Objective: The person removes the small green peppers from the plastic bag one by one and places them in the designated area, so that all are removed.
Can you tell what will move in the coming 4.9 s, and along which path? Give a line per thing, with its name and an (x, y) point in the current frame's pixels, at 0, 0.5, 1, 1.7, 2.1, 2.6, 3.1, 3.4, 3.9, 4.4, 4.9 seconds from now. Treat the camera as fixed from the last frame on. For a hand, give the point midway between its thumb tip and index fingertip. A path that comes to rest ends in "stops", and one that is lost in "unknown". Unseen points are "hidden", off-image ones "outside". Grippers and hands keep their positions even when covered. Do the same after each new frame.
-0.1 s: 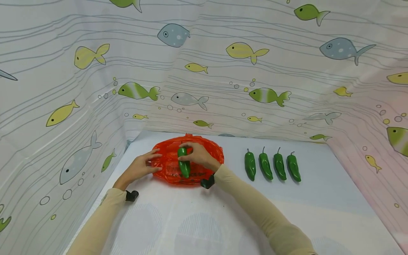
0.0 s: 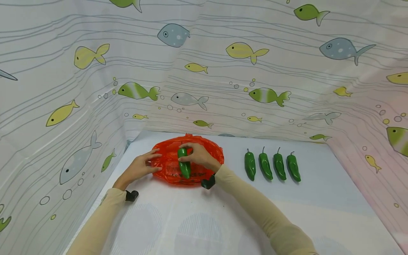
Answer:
small green pepper: (184, 163) (188, 165) (191, 163) (202, 158) (208, 156) (217, 154) (227, 153) (232, 153) (242, 153) (254, 155) (267, 157)
right hand: (175, 154) (177, 157) (181, 154) (192, 149) (199, 147) (208, 145) (219, 144) (225, 143) (234, 144) (249, 145) (261, 146)

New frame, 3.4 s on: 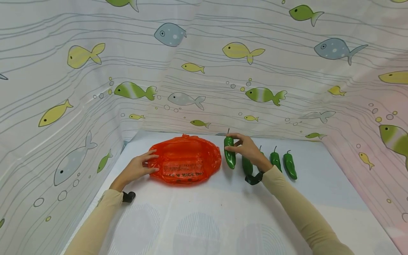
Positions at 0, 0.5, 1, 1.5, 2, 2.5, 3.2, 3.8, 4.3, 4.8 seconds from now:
small green pepper: (229, 152) (239, 153) (252, 154) (264, 156) (275, 159) (285, 161) (298, 164) (302, 166) stops
right hand: (223, 143) (231, 143) (246, 144) (258, 145) (270, 147) (282, 150) (294, 153) (297, 155) stops

